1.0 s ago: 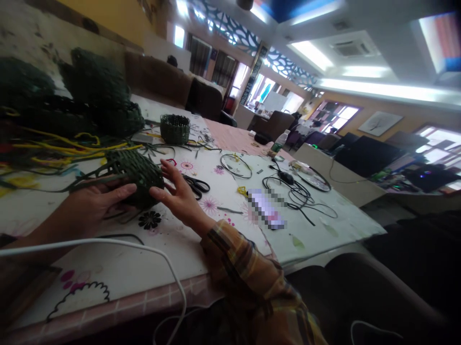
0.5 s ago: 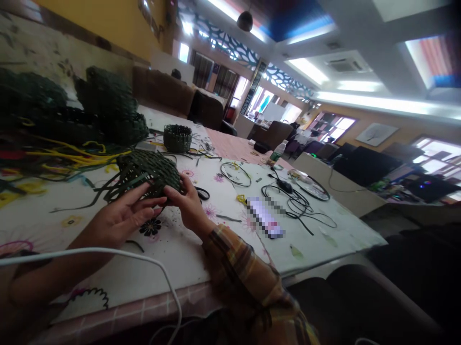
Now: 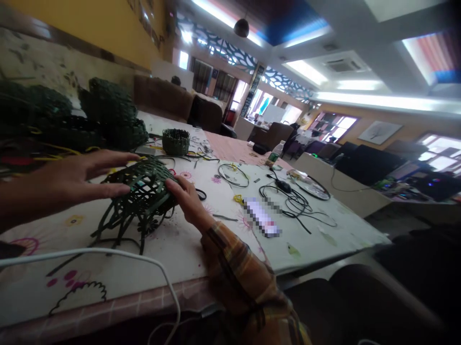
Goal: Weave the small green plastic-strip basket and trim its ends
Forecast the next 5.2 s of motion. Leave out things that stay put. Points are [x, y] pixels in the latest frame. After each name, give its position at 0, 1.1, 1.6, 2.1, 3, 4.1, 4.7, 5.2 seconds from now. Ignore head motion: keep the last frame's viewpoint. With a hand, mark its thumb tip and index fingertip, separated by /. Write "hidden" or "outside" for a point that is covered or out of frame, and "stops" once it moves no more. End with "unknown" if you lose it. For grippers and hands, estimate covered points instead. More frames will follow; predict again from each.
green woven basket with loose strip ends: [143, 190] [132, 206] [135, 217] [143, 213] [159, 176] [156, 181] stops
left hand: [127, 185]/[131, 156] [131, 191]/[134, 169] [128, 198]/[136, 181] [133, 191]/[141, 176] [158, 184]/[151, 162] [156, 189]/[147, 165] stops
right hand: [165, 180]/[164, 184] [153, 212]/[145, 178] [157, 205]/[144, 187] [164, 194]/[150, 181] [161, 185]/[163, 188] [159, 189]/[160, 195] [155, 188]/[160, 194] [157, 186]/[163, 194]

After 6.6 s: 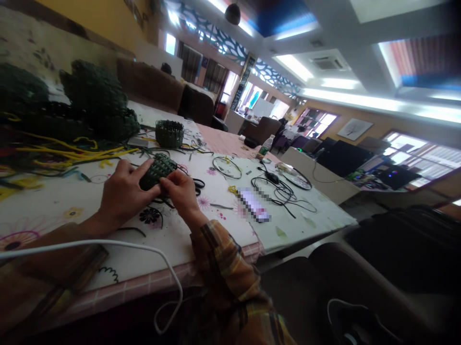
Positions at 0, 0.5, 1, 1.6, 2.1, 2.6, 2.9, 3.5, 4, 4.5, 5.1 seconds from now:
left hand: [159, 182]/[149, 159] [158, 183]/[151, 159] [158, 182]/[149, 158] [158, 184]/[149, 160] [158, 183]/[149, 162] [159, 180]/[157, 172] [158, 180]/[155, 178] [160, 186]/[153, 182] [161, 185]/[154, 182] [160, 185]/[149, 179] [162, 186]/[150, 180]
right hand: [158, 178]/[164, 184] [158, 178]/[170, 184] [159, 179]/[170, 175] [156, 179]/[171, 161] [158, 178]/[174, 161] unknown

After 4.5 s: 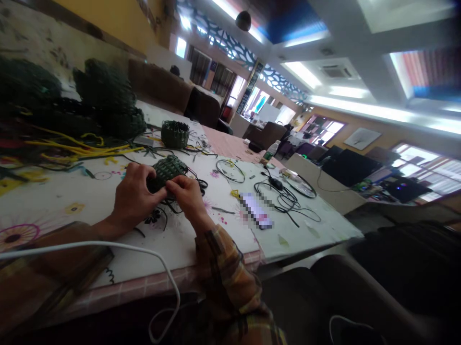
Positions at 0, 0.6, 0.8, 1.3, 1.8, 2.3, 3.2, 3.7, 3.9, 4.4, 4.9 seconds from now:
green woven basket with loose strip ends: [167, 173] [167, 173] [167, 173] [167, 173] [157, 170] [134, 177] [140, 173] [138, 174] [137, 174] [135, 175] [139, 172]
black-handled scissors: [202, 186] [202, 186] [202, 186] [202, 186] [202, 186] [185, 183] [187, 187] [196, 164] [188, 162] [165, 172] [156, 179]
left hand: [163, 185]/[153, 178] [165, 186]/[153, 180] [164, 186]/[153, 183] [162, 186]/[152, 181] [147, 170]/[139, 162] [125, 161]/[119, 153] [135, 166]/[131, 161] unknown
right hand: [165, 182]/[168, 189] [167, 183]/[172, 190] [166, 185]/[172, 191] [164, 184]/[169, 191] [179, 175]/[173, 173] [192, 191]/[187, 180] [190, 195]/[190, 187] [189, 174]/[191, 164] [181, 172]/[184, 166] [160, 199]/[170, 174] [157, 205]/[164, 178]

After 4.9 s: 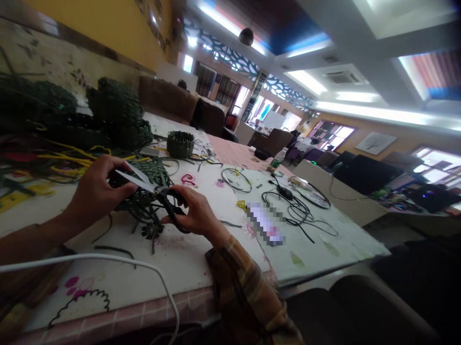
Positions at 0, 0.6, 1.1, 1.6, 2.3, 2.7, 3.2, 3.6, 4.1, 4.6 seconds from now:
green woven basket with loose strip ends: [142, 185] [141, 185] [141, 186] [138, 186] [137, 183] [134, 178] [134, 177] [131, 178] stops
black-handled scissors: [158, 193] [158, 193] [157, 194] [163, 190] [159, 193] [159, 191] [156, 195] [158, 192] [158, 191] [179, 178]
left hand: [132, 181]/[128, 170] [133, 181]/[127, 170] [132, 183]/[128, 170] [134, 177]/[126, 171] [132, 178]/[123, 169] [130, 179]/[119, 167] [131, 179]/[121, 166] [127, 177]/[115, 164] [131, 180]/[121, 166] [128, 172]/[112, 163]
right hand: [159, 220]/[167, 191] [159, 220]/[167, 191] [160, 218]/[166, 192] [164, 208]/[169, 193] [168, 209]/[170, 188] [170, 209]/[170, 188] [169, 213]/[169, 193] [167, 211]/[168, 190] [172, 209]/[171, 188] [175, 199]/[182, 179]

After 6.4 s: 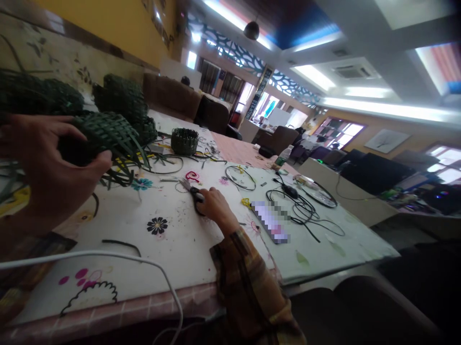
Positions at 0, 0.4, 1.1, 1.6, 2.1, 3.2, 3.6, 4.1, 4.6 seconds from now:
green woven basket with loose strip ends: [103, 143] [146, 171] [153, 178] [143, 179] [146, 177] stops
black-handled scissors: [194, 193] [205, 199] stops
left hand: [109, 152]/[86, 134] [147, 178]/[131, 172] [155, 185]/[145, 170] [143, 180]/[129, 165] [145, 185]/[133, 170] stops
right hand: [202, 201]/[200, 195] [172, 193]/[167, 182] [162, 187]/[162, 189] [150, 179]/[150, 179] [149, 180]/[149, 184] [151, 181]/[151, 185] [153, 180]/[153, 184] [149, 178]/[154, 183] [148, 180]/[152, 185]

